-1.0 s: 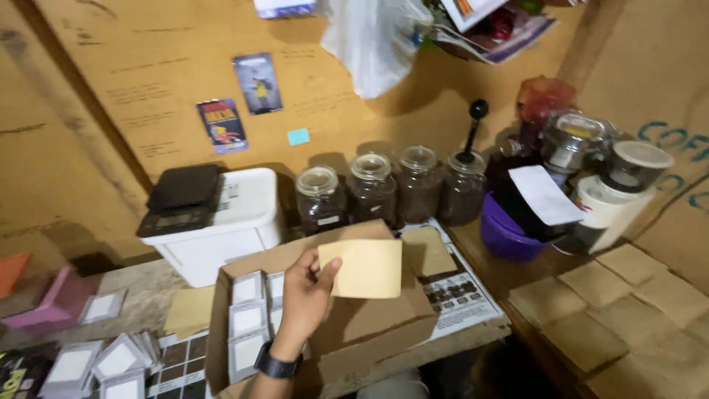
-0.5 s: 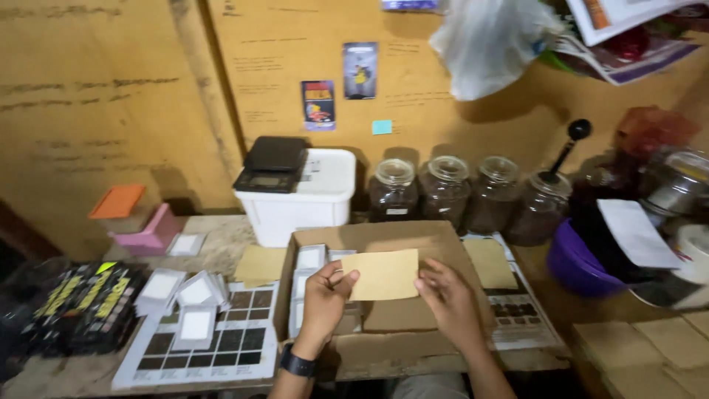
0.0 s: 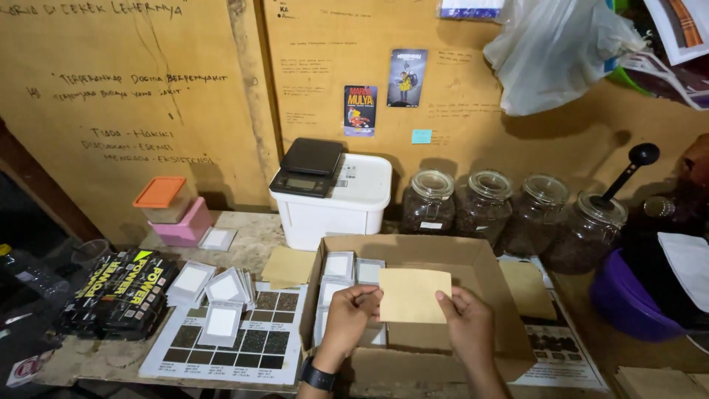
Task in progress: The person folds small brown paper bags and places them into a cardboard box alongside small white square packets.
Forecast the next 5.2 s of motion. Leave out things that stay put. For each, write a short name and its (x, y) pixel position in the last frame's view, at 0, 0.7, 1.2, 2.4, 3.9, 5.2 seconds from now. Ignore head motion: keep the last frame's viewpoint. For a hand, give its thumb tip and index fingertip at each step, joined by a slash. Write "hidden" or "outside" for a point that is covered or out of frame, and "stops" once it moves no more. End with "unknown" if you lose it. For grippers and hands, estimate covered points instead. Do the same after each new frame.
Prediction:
small brown paper bag: (414, 296) (384, 304) (382, 299) (388, 298) (372, 297) (329, 286)
left hand: (380, 293)/(383, 291) (384, 301)/(388, 301) (393, 313)/(394, 310) (392, 314)/(393, 317) (370, 298)/(349, 259) (313, 274)/(311, 263)
right hand: (438, 295)/(442, 289) (389, 309)/(390, 295) (387, 328)/(387, 304) (405, 324)/(400, 324) (390, 328)/(386, 324) (390, 299)/(379, 300)

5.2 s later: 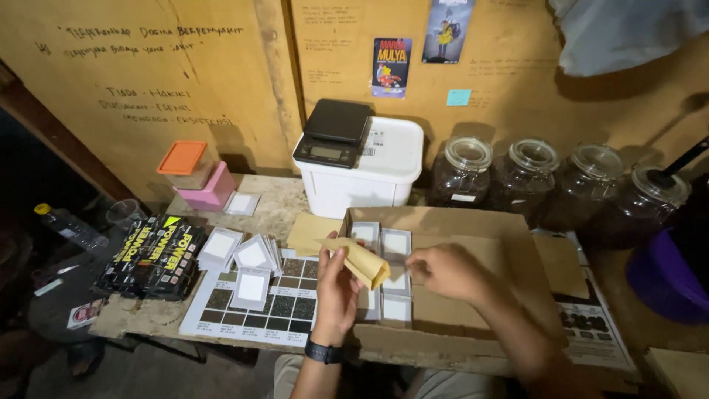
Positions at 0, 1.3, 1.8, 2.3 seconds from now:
small brown paper bag: (358, 260) (350, 256) (342, 248) (346, 248)
white square packet: (397, 278) (399, 277) (402, 246) (394, 250)
left hand: (343, 249)/(339, 236) (332, 253)/(324, 234) (330, 253)/(313, 243) (341, 253)/(319, 239)
right hand: (419, 274)/(407, 274) (402, 286)/(402, 264) (414, 248)/(412, 243) (408, 248)/(397, 249)

